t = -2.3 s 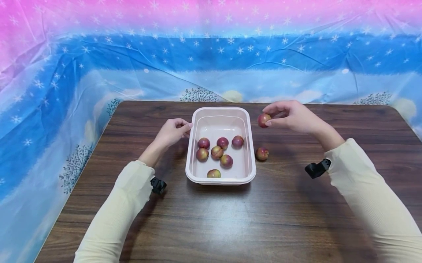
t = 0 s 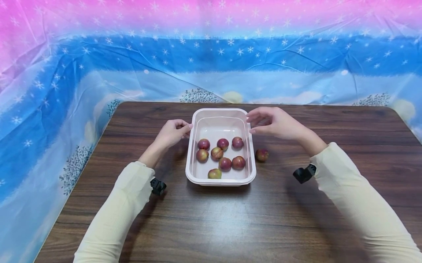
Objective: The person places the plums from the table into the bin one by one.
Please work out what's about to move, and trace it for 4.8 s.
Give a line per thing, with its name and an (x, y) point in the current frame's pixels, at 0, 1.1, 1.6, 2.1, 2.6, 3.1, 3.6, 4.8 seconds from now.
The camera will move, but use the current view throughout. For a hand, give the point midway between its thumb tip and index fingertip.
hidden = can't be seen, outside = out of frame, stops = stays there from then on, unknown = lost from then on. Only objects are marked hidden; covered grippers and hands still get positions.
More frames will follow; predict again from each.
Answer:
red-yellow plum: (262, 155) (262, 155) (262, 155) (262, 154) (262, 154) (262, 154) (263, 156) (264, 134)
right hand: (243, 125) (257, 136) (258, 145) (257, 150) (256, 151) (256, 151) (255, 152) (258, 132)

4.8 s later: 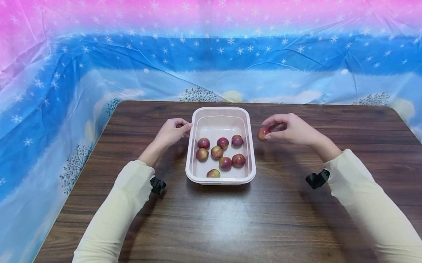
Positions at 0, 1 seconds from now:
red-yellow plum: (264, 134) (246, 128)
right hand: (257, 131) (240, 126)

